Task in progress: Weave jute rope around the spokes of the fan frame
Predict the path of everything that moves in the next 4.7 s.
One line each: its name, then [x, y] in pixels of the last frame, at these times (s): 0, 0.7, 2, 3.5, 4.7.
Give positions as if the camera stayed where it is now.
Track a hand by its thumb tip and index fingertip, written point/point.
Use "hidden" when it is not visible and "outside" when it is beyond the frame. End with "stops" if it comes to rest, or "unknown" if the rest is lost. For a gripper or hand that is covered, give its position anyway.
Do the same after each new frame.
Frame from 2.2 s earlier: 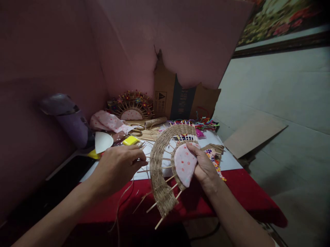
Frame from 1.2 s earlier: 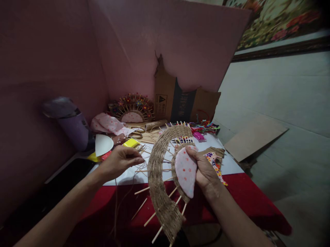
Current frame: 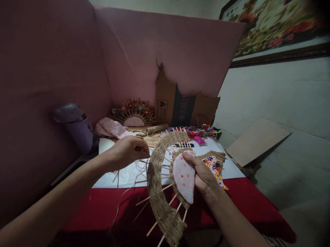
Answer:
jute-woven fan frame with pink dotted center: [169, 176] [167, 180] [165, 180] [165, 182] [164, 184]
thin jute rope: [137, 177] [134, 172] [121, 166] [123, 167] [123, 170]
left hand: [149, 154]/[146, 157] [148, 153]/[141, 151] [148, 142]/[137, 145] [153, 142]/[148, 141] [152, 141]/[146, 144]
right hand: [182, 155]/[183, 154] [180, 159]/[180, 156] [178, 159]/[179, 158] [177, 161]/[178, 161] [177, 162]/[177, 162]

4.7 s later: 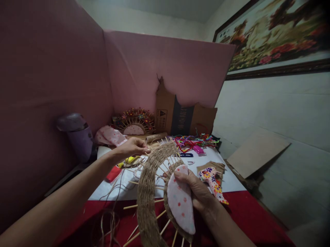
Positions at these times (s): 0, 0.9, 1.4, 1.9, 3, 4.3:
thin jute rope: [121, 180] [125, 183] [125, 184] [127, 178] [129, 177] [134, 169]
left hand: [151, 151]/[145, 153] [155, 143]/[149, 146] [156, 148]/[155, 149] [160, 141]/[154, 142] [156, 149]/[154, 150] [162, 145]/[157, 143]
right hand: [175, 173]/[176, 173] [174, 175]/[174, 174] [173, 175]/[174, 173] [173, 176]/[174, 175] [173, 177]/[174, 176] [169, 183]/[168, 179]

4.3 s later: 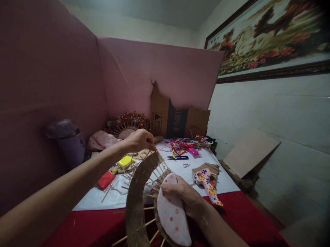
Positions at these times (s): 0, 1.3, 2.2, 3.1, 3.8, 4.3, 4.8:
jute-woven fan frame with pink dotted center: [152, 205] [151, 202] [150, 203] [150, 204] [149, 205] [150, 201] [152, 196]
left hand: [156, 149]/[151, 148] [150, 154]/[149, 153] [153, 146]/[147, 149] [154, 152]/[154, 153] [151, 152]/[150, 153] [153, 157]/[152, 156] unknown
right hand: [163, 188]/[163, 184] [163, 189]/[162, 184] [161, 192]/[161, 187] [161, 192]/[160, 188] [163, 200]/[162, 198] [165, 193]/[164, 193] [164, 182]/[166, 178]

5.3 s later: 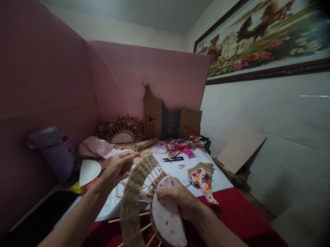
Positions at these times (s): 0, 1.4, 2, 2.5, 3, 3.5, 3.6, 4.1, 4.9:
thin jute rope: [123, 180] [120, 184] [121, 184] [121, 184] [121, 186] [121, 184] [122, 183] [125, 177] [125, 177]
left hand: [137, 155]/[140, 156] [142, 155]/[144, 157] [143, 154]/[145, 156] [144, 154]/[145, 156] [143, 155]/[145, 156] [146, 153]/[148, 155] [145, 152]/[147, 154] [147, 150]/[146, 151] [148, 149]/[145, 148]

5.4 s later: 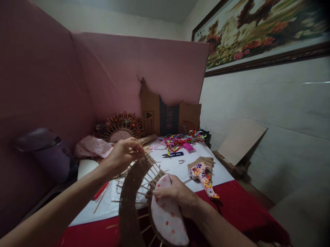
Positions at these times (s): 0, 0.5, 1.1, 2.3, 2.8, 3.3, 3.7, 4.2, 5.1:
thin jute rope: [119, 183] [118, 182] [118, 188] [111, 192] [110, 195] [109, 194] [108, 193] [103, 201] [106, 197]
left hand: [145, 154]/[144, 155] [146, 155]/[145, 156] [141, 156]/[142, 158] [134, 158]/[137, 157] [136, 160]/[142, 158] [133, 158]/[140, 158] [134, 157]/[136, 160] [134, 159]/[137, 160] [135, 153]/[138, 153]
right hand: [155, 194]/[154, 187] [154, 196]/[153, 188] [154, 195]/[155, 188] [155, 193]/[156, 189] [156, 194]/[156, 187] [155, 194]/[157, 190] [156, 194]/[156, 189] [161, 200]/[156, 198] [158, 197]/[152, 191]

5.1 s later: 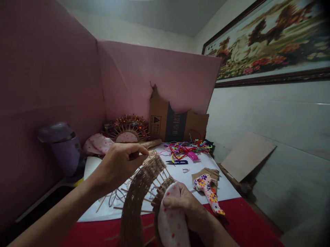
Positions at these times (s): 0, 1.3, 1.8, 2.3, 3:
jute-woven fan frame with pink dotted center: [149, 211] [153, 178] stops
thin jute rope: [116, 196] [128, 173] [128, 171] [129, 168] [129, 168]
left hand: [147, 155]/[149, 156] [153, 143]/[157, 145] [150, 143]/[154, 147] [149, 143]/[154, 147] [148, 141]/[153, 144]
right hand: [166, 203]/[159, 196] [165, 170]/[166, 167] [165, 171]/[165, 169] [166, 171]/[167, 168] [166, 171]/[168, 170]

